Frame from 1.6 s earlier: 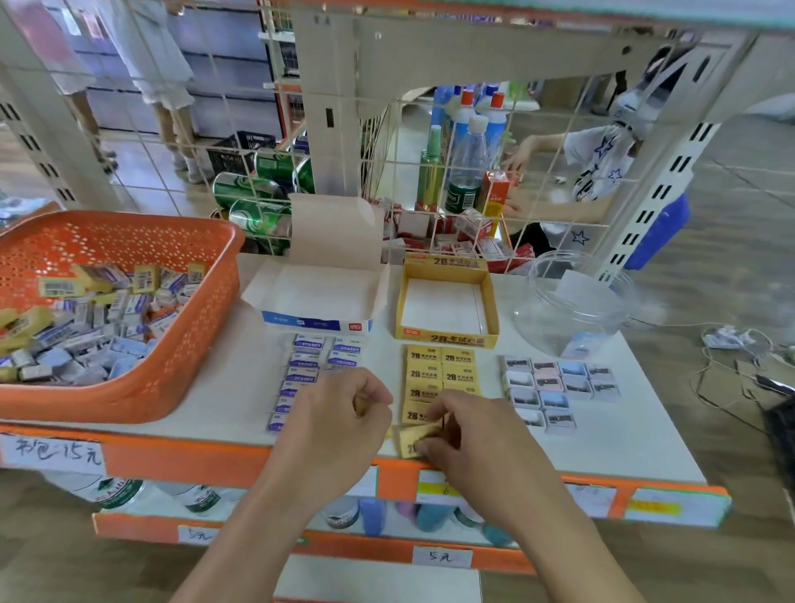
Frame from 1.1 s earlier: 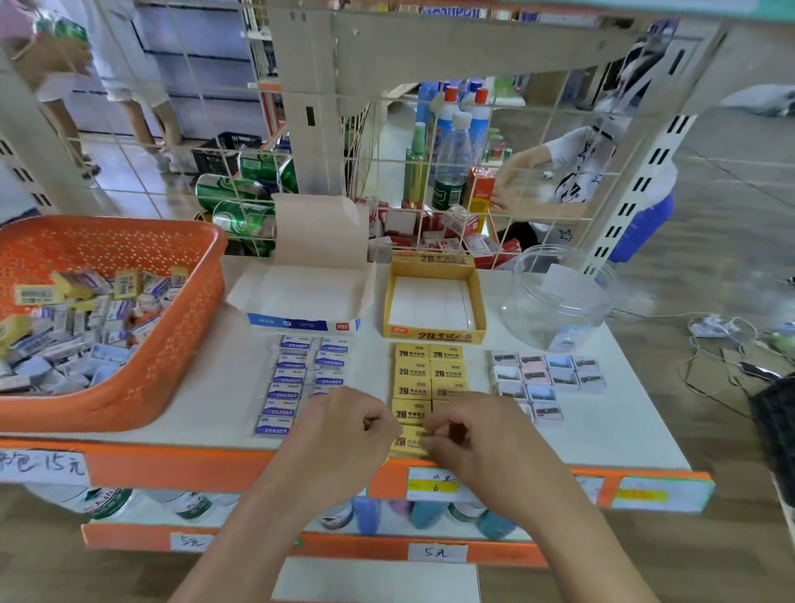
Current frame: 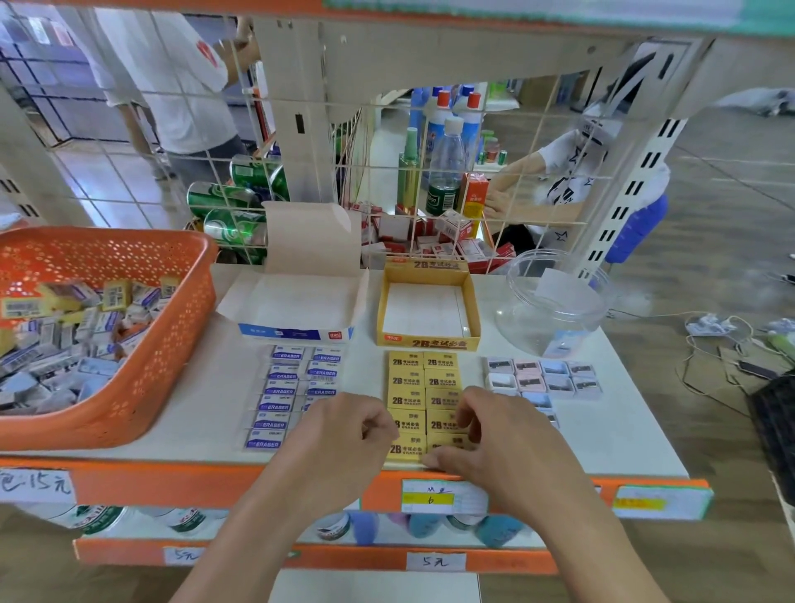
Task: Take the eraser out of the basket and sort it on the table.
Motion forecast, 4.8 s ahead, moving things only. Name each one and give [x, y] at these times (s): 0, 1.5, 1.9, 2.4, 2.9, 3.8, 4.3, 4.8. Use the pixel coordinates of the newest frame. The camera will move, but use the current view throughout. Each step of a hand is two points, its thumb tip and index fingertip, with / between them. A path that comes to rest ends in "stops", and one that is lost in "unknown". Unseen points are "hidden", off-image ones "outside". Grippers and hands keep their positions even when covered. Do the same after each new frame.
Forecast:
yellow 2B eraser: hidden [439, 371] [429, 354] [439, 347] [440, 361] stops
left hand: [380, 417]/[404, 437] [431, 375]/[436, 354] [421, 368]/[413, 357] [399, 359]/[398, 360] [405, 353]/[405, 340] [88, 302]/[106, 292] [33, 358]/[35, 352] [56, 299]/[52, 289]
right hand: [413, 451]/[450, 419] [442, 382]/[434, 358] [437, 334]/[428, 337] [447, 329]/[446, 324] [435, 354]/[441, 344] [144, 287]/[138, 253] [146, 333]/[143, 337] [74, 272]/[77, 240]

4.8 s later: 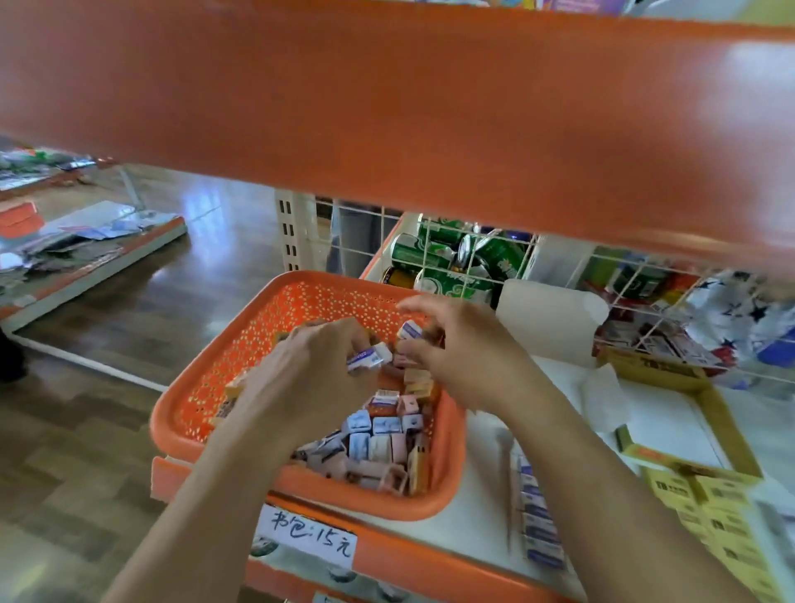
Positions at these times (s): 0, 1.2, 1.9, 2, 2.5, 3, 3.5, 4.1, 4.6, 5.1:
white and blue eraser: [369, 358] [547, 489] [541, 482] [543, 482] [529, 473] [527, 476] [526, 480] [524, 487] [537, 480] [547, 485]
white and blue eraser: [411, 332] [604, 510] [601, 505] [598, 502] [598, 502] [595, 499] [597, 479] stops
left hand: [379, 364]/[374, 353] [551, 495]/[561, 479] [540, 482]/[552, 463] [541, 482]/[557, 466] [533, 477]/[548, 465] [532, 480]/[549, 463] [535, 482]/[555, 472] [545, 488]/[556, 472] [516, 446]/[526, 447] [548, 448]/[531, 457]
right hand: [397, 341]/[392, 307] [615, 489]/[619, 503] [596, 504]/[608, 490] [595, 502]/[606, 490] [592, 500]/[605, 490] [593, 493]/[581, 442] [586, 475]/[568, 430] [587, 480]/[566, 445] [589, 483]/[567, 449] [593, 488]/[566, 448]

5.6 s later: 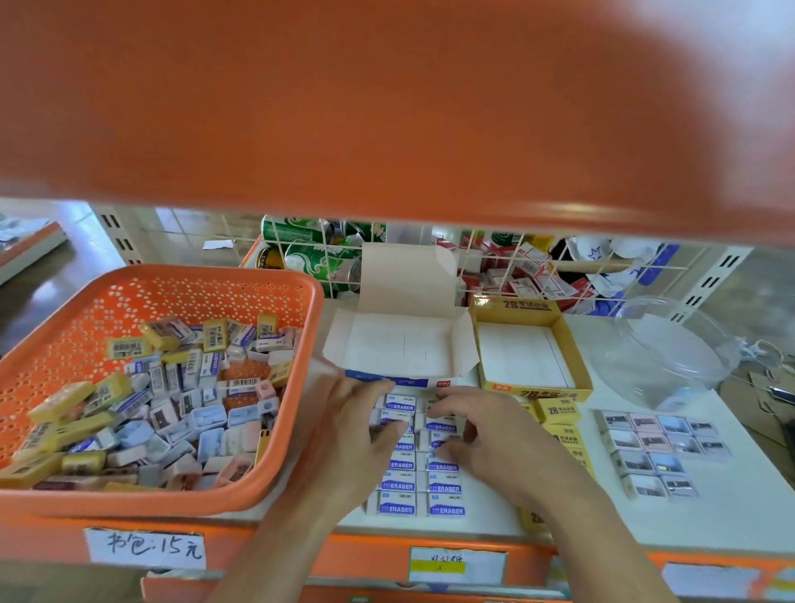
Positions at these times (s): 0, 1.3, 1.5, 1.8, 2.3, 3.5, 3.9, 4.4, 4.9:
white and blue eraser: [395, 424] [400, 441] stops
white and blue eraser: hidden hidden hidden hidden [212, 323] [351, 436] [367, 435] [362, 439] [409, 446]
white and blue eraser: hidden hidden hidden hidden [285, 309] hidden [432, 433] [428, 436] hidden
left hand: [407, 408]/[399, 365] [200, 365]/[216, 331] [128, 396]/[151, 379] [183, 370]/[200, 356] [223, 339]/[238, 299] [369, 426]/[370, 420] [391, 432]/[389, 425] [389, 434]/[381, 427] [410, 401]/[403, 409]
right hand: [435, 435]/[416, 404] [274, 354]/[257, 315] [219, 366]/[217, 356] [244, 385]/[245, 383] [270, 316]/[263, 297] [411, 432]/[397, 425] [416, 433]/[411, 421] [413, 434]/[408, 422] [419, 463]/[417, 436]

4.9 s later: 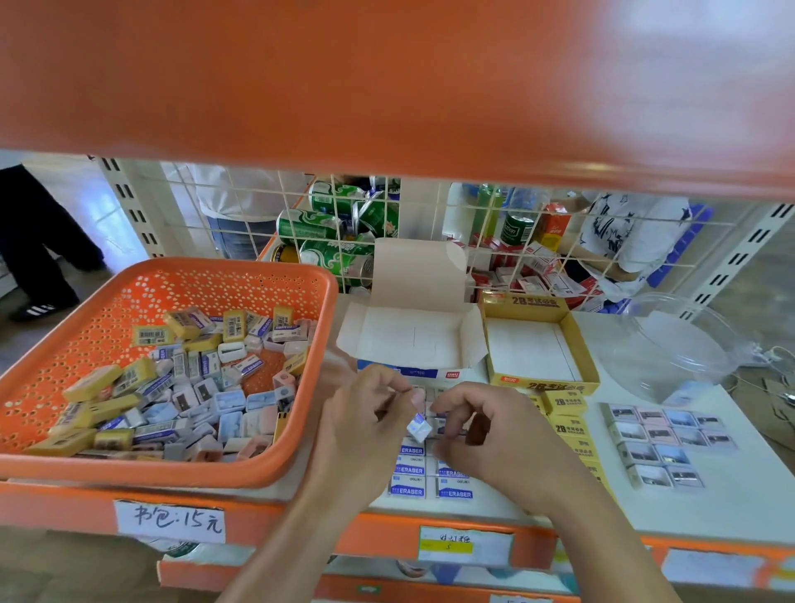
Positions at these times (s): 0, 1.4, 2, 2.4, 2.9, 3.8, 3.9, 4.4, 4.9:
white and blue eraser: [420, 429] [455, 444] stops
white and blue eraser: hidden hidden hidden hidden hidden [242, 308] [282, 288] [633, 400] [706, 440]
pink pencil sharpener: hidden hidden hidden hidden hidden [324, 318] [360, 322] [665, 427] [714, 469]
left hand: [421, 387]/[414, 394] [398, 405]/[401, 370] [398, 409]/[396, 385] [390, 355]/[393, 309] [227, 409]/[221, 386] [256, 313]/[251, 306] [302, 294]/[294, 289] [627, 398]/[632, 395] [694, 438]/[691, 426]
right hand: [429, 446]/[427, 420] [438, 447]/[459, 421] [434, 451]/[465, 433] [413, 367]/[416, 315] [263, 362]/[254, 360] [319, 306]/[314, 307] [364, 315]/[355, 308] [678, 422]/[696, 464] [721, 438]/[739, 462]

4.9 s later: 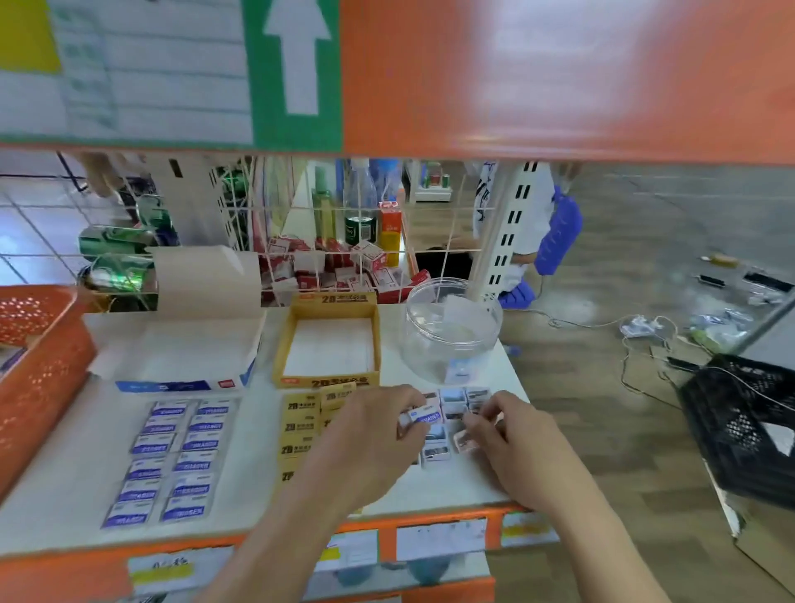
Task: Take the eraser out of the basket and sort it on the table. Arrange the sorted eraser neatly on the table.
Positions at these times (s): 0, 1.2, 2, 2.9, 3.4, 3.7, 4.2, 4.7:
white and blue eraser: [422, 414] [431, 423] [169, 467] [182, 458] [191, 482] stops
left hand: [427, 413]/[434, 402] [431, 422]/[434, 410] [103, 461]/[104, 466] [129, 442]/[117, 444] [9, 345]/[23, 315] outside outside outside
right hand: [466, 409]/[482, 430] [432, 435]/[423, 422] [162, 474]/[170, 465] [159, 463]/[151, 435] [86, 379]/[89, 336] outside outside outside

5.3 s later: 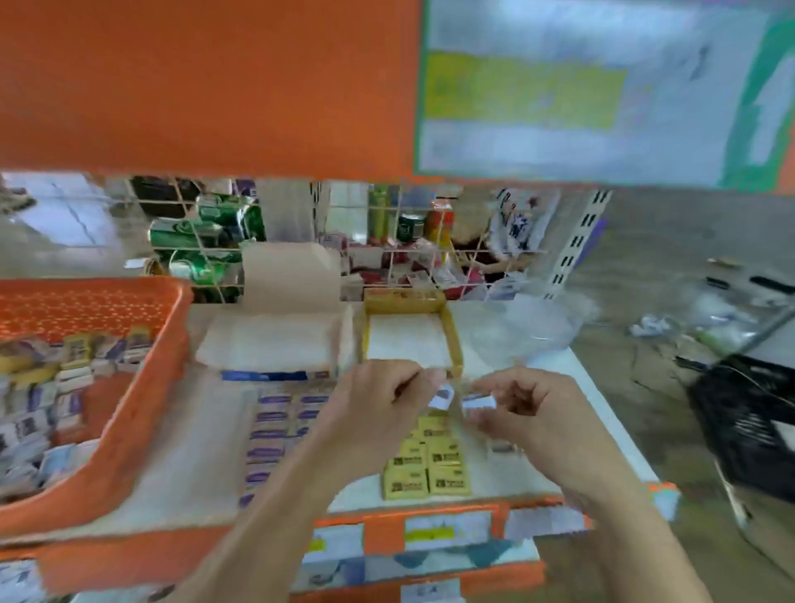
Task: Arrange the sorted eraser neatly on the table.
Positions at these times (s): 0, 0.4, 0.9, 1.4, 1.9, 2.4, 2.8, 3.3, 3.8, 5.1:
light blue pencil sharpener: [441, 397] [532, 434] [536, 426] [583, 430] [579, 420] [577, 419] [556, 418] hidden hidden hidden
light blue pencil sharpener: [478, 403] [565, 442] [549, 444] [545, 443] [540, 442] [540, 442] [540, 442] hidden hidden hidden
left hand: [440, 368]/[406, 411] [523, 402]/[520, 426] [545, 432]/[540, 414] [598, 437]/[600, 423] [557, 453]/[524, 365] [562, 449]/[526, 359] [536, 416]/[506, 327] [63, 399]/[46, 335] outside [6, 418]/outside
right hand: [463, 415]/[463, 402] [574, 461]/[566, 445] [564, 461]/[564, 438] [584, 453]/[569, 430] [579, 426]/[570, 395] [573, 422]/[564, 371] [548, 393]/[528, 352] [175, 364]/[141, 318] [97, 436]/[95, 435] [68, 469]/[85, 444]

